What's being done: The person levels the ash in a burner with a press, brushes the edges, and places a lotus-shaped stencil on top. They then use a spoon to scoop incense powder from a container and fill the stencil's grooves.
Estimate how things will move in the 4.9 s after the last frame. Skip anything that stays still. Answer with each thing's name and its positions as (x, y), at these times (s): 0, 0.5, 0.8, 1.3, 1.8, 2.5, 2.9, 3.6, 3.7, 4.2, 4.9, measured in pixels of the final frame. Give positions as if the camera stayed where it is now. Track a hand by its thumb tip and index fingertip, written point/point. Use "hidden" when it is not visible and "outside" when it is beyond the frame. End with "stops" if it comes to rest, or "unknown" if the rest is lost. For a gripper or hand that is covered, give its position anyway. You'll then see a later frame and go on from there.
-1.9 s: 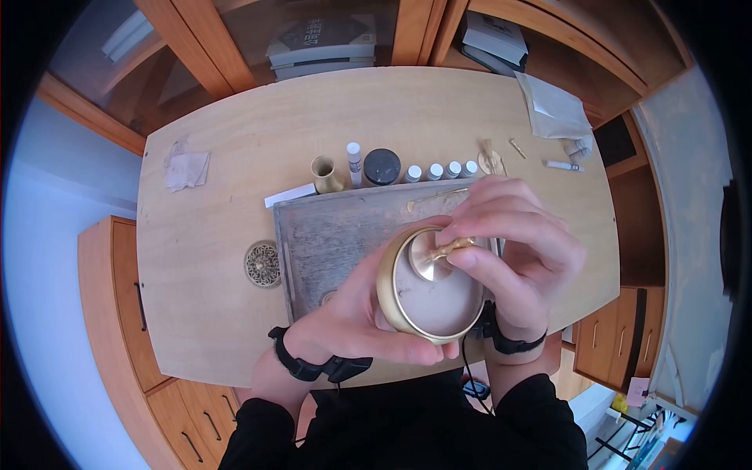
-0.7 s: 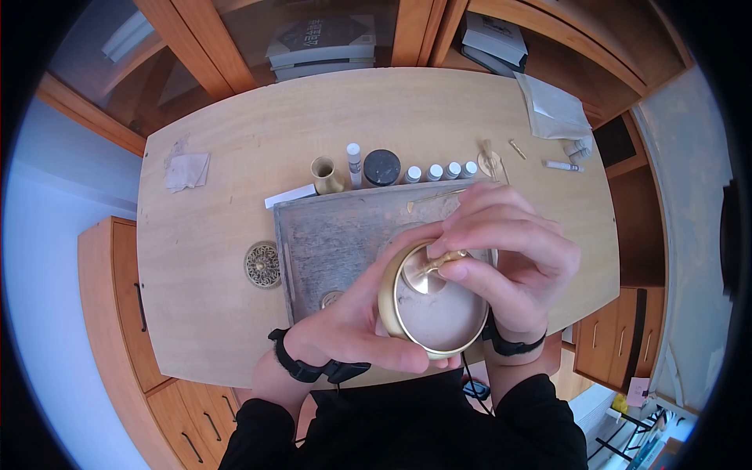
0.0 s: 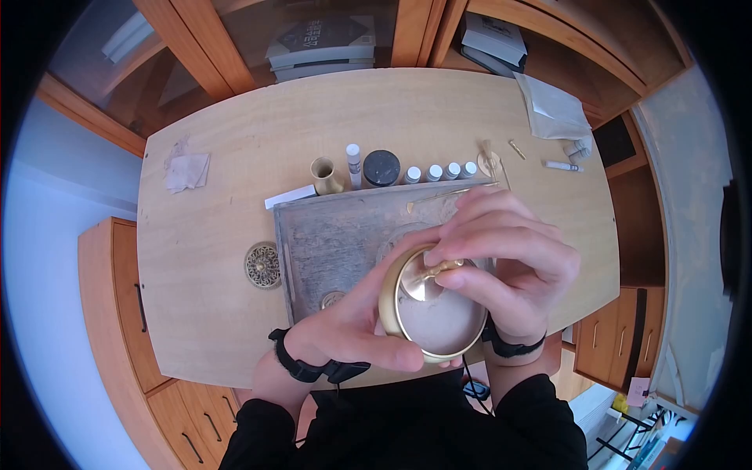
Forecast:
brass ash press with disc base: (427, 276) (444, 261) (440, 259) (442, 262) (443, 265) (440, 273) (432, 276) (430, 281) (444, 277) (445, 271) (443, 268)
left hand: (421, 356)/(446, 232) (417, 352)/(439, 222) stops
right hand: (440, 278)/(446, 248) (459, 263)/(469, 234) (455, 257)/(464, 230) (457, 262)/(466, 233) (455, 264)/(464, 235) (452, 275)/(463, 246) (445, 285)/(458, 252) (443, 288)/(452, 258) (453, 283)/(465, 253) (457, 274)/(467, 245) (455, 274)/(463, 240)

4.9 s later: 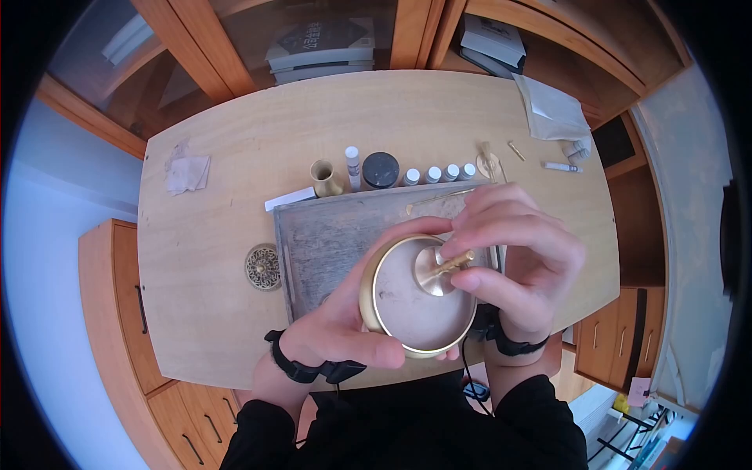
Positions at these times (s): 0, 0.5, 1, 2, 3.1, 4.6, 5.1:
round brass incense burner with white ash: (419, 295) (416, 293) (412, 291) (406, 286) (422, 301) (420, 270) (428, 275)
brass ash press with disc base: (441, 269) (442, 271) (442, 275) (440, 286) (437, 271) (460, 255) (440, 251)
left hand: (403, 359)/(437, 225) (402, 363)/(437, 221) (392, 358)/(429, 216) (385, 355)/(428, 214) (409, 366)/(435, 223) (367, 250)/(433, 213) (440, 343)/(442, 214)
right hand: (453, 274)/(460, 241) (452, 276)/(461, 244) (454, 281)/(460, 251) (451, 292)/(461, 263) (449, 276)/(458, 247) (465, 264)/(486, 236) (455, 253)/(465, 225)

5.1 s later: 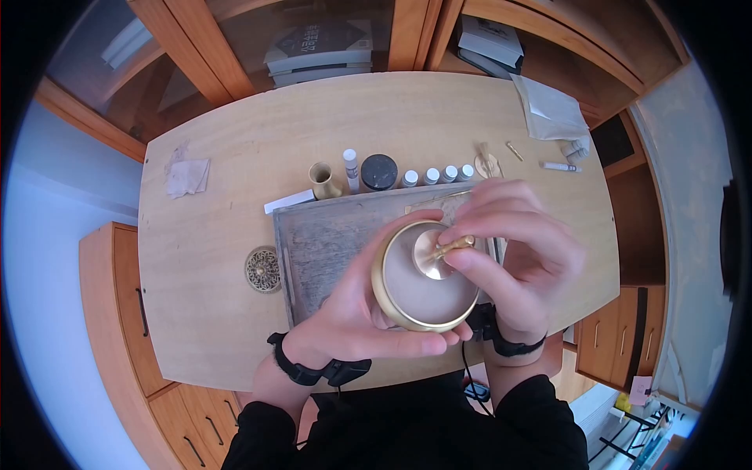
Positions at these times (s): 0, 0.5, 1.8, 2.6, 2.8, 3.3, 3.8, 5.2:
round brass incense burner with white ash: (427, 276) (433, 289) (434, 293) (433, 294) (426, 284) (417, 279) (422, 284) (425, 298)
brass ash press with disc base: (438, 253) (428, 260) (429, 265) (455, 267) (462, 264) (446, 267) (436, 272) (438, 283)
left hand: (440, 344)/(441, 215) (440, 360)/(449, 227) (436, 363)/(439, 223) (438, 362)/(431, 220) (415, 340)/(424, 218) (351, 281)/(438, 214) (347, 256)/(432, 214) (363, 242)/(449, 240)
right hand: (453, 254)/(463, 227) (440, 260)/(445, 232) (442, 266)/(451, 238) (462, 272)/(473, 241) (472, 268)/(490, 236) (461, 269)/(475, 238) (450, 277)/(460, 248) (447, 287)/(456, 258)

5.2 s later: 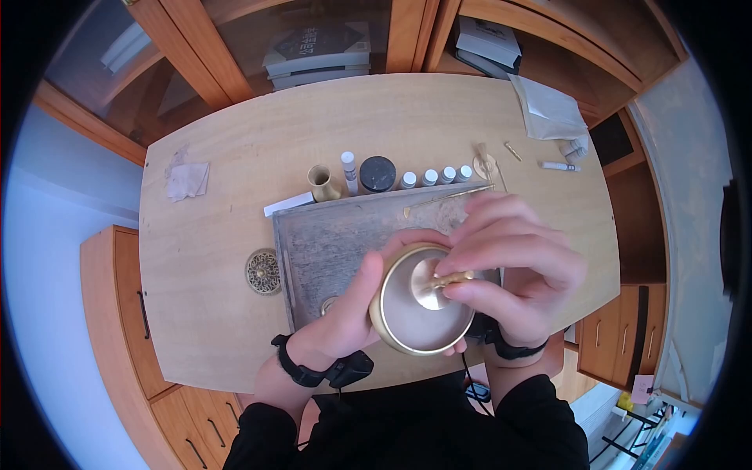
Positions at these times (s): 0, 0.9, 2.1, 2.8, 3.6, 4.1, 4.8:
round brass incense burner with white ash: (423, 298) (412, 290) (412, 304) (419, 309) (399, 266) (392, 286) (419, 316)
brass ash press with disc base: (435, 283) (479, 265) (406, 301) (396, 308) (465, 270) (495, 269) (411, 298)
left hand: (360, 243)/(446, 241) (357, 314)/(426, 215) (346, 232)/(455, 293) (356, 238)/(460, 287) (333, 214)/(413, 197) (317, 276)/(424, 222) (333, 237)/(462, 309)
right hand: (444, 287)/(453, 259) (486, 272)/(510, 241) (420, 311)/(426, 288) (417, 318)/(413, 296) (475, 281)/(493, 252) (504, 279)/(528, 248) (425, 305)/(430, 277)

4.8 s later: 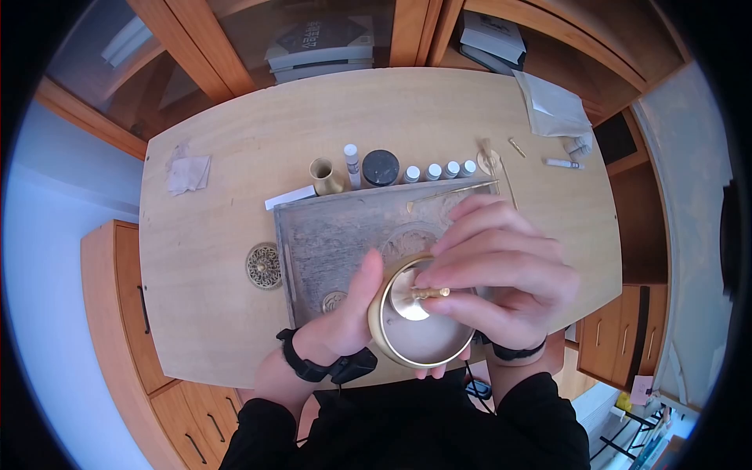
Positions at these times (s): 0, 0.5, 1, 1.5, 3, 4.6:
round brass incense burner with white ash: (423, 313) (425, 313) (415, 312) (418, 314) (408, 252) (431, 273)
brass ash press with disc base: (416, 294) (410, 294) (447, 287) (451, 288) (512, 226) hidden
left hand: (336, 230)/(466, 306) (343, 233)/(463, 314) (328, 228)/(460, 266) (347, 229)/(462, 271) (339, 226)/(409, 181) (380, 256)/(433, 201)
right hand: (429, 301)/(435, 272) (420, 304)/(428, 280) (458, 297)/(475, 268) (460, 297)/(473, 268) (513, 232)/(525, 208) unknown

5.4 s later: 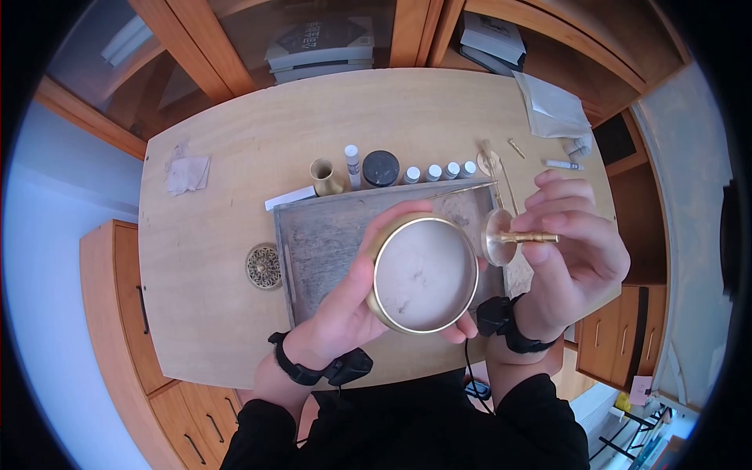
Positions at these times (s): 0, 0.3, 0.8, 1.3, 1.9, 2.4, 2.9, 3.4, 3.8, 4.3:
round brass incense burner with white ash: (423, 274) (418, 283) (391, 262) (340, 243) (337, 301) (314, 244) (252, 216) (261, 204) (258, 203) (243, 202)
brass ash press with disc base: (505, 237) (512, 245) (527, 235) (541, 248) (535, 240) (499, 247) (531, 232) (485, 278) (472, 293) (469, 294)
left hand: (353, 240)/(427, 201) (346, 247)/(433, 209) (305, 209)/(406, 186) (249, 252)/(335, 153) (403, 404)/(336, 194) (374, 332)/(308, 159) (268, 263)/(245, 154) (174, 226)/(241, 148) (178, 219)/(237, 149) (174, 218)/(225, 150)
right hand: (517, 243)/(543, 221) (521, 250)/(549, 229) (538, 241)/(560, 216) (557, 243)/(577, 222) (555, 237)/(573, 213) (504, 252)/(510, 230) (544, 228)/(545, 220) (498, 280)/(498, 271) (491, 296)/(491, 284) (509, 289)/(508, 274)

